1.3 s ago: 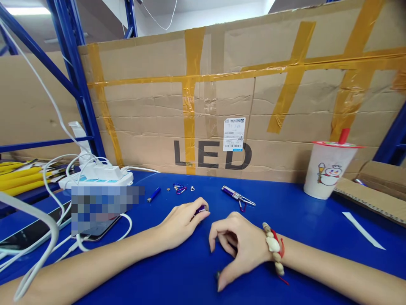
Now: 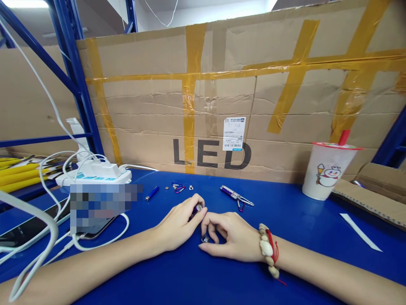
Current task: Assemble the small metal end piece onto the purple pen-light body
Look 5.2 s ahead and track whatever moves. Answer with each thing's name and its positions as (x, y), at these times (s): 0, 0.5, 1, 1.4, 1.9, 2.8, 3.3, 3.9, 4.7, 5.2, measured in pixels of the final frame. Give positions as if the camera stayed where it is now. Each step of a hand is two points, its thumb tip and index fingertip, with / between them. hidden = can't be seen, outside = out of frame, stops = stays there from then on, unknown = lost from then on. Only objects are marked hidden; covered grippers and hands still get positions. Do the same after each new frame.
small metal end piece: (205, 240) (206, 230) (208, 217) (209, 215) (209, 214) (209, 213) (209, 214) (208, 210) (207, 204) (211, 202)
right hand: (202, 249)/(204, 236) (201, 235)/(206, 230) (208, 220)/(207, 218) (208, 218)/(205, 215) (209, 218)/(205, 216) (207, 217)/(205, 214) (205, 219)/(207, 216) (207, 209)/(204, 207) (208, 208)/(206, 206) (211, 202)/(210, 200)

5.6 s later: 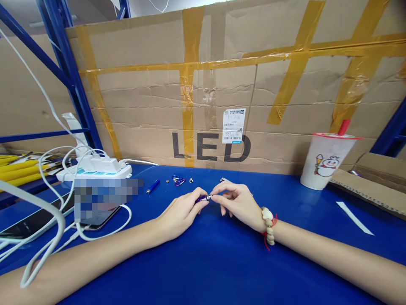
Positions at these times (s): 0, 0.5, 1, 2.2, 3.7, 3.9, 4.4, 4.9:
right hand: (210, 199)/(209, 197) (210, 203)/(212, 200) (208, 205)/(212, 202) (211, 204)/(210, 200) (207, 208)/(214, 210) (207, 205)/(214, 207) (207, 204)/(213, 205) (208, 203)/(207, 197)

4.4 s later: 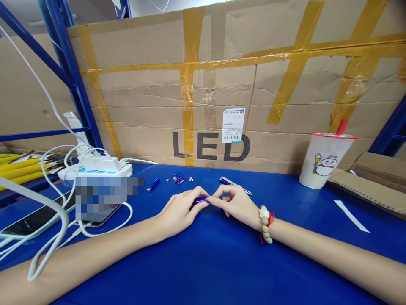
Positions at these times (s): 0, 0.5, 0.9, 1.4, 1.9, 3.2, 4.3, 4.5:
left hand: (207, 202)/(208, 200) (205, 197)/(207, 197) (206, 198)/(208, 199) (205, 204)/(204, 206) (207, 205)/(209, 209) (205, 196)/(207, 194) (205, 199)/(204, 203) (206, 199)/(205, 202)
right hand: (206, 201)/(212, 203) (208, 200)/(207, 195) (208, 201)/(210, 197) (207, 204)/(211, 204) (207, 203)/(210, 215) (209, 194)/(209, 194) (209, 196)/(210, 196) (210, 199)/(210, 197)

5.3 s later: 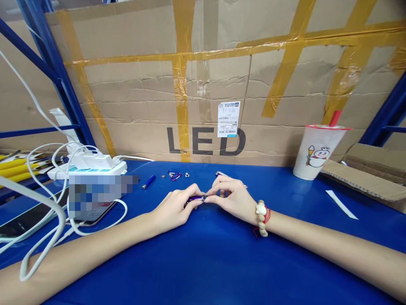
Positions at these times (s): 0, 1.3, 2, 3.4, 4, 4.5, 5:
right hand: (204, 198)/(206, 197) (202, 196)/(206, 195) (204, 195)/(206, 193) (203, 202)/(208, 203) (203, 203)/(210, 208) (203, 195)/(207, 200) (203, 195)/(206, 198)

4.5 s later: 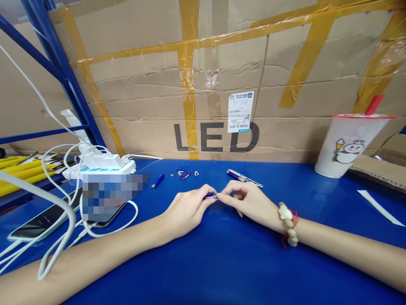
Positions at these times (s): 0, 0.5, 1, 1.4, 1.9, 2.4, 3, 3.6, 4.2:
right hand: (216, 197)/(220, 202) (217, 197)/(220, 200) (217, 203)/(221, 203) (217, 196)/(219, 200) (218, 193)/(220, 198) (218, 197)/(222, 199) (219, 197)/(218, 195) (224, 200)/(220, 200) (221, 202)/(219, 202)

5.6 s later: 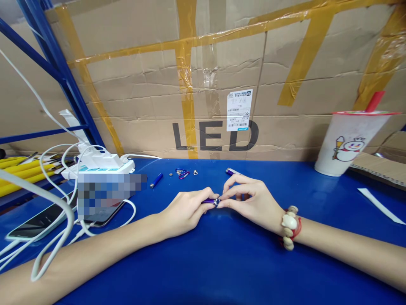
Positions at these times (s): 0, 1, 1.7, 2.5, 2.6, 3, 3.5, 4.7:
small metal end piece: (217, 202) (214, 193) (217, 199) (216, 194) (216, 194) (218, 198) (218, 204) (215, 197)
left hand: (213, 203)/(215, 203) (212, 196)/(216, 192) (214, 201)/(219, 198) (210, 196)/(215, 199) (210, 195)/(215, 198) (213, 198)/(215, 198) (214, 203)/(210, 207) (213, 198)/(215, 195)
right hand: (218, 202)/(220, 203) (216, 195)/(219, 194) (216, 200)/(221, 202) (220, 196)/(218, 190) (219, 198)/(217, 191) (220, 199)/(219, 200) (219, 206)/(222, 207) (215, 199)/(219, 198)

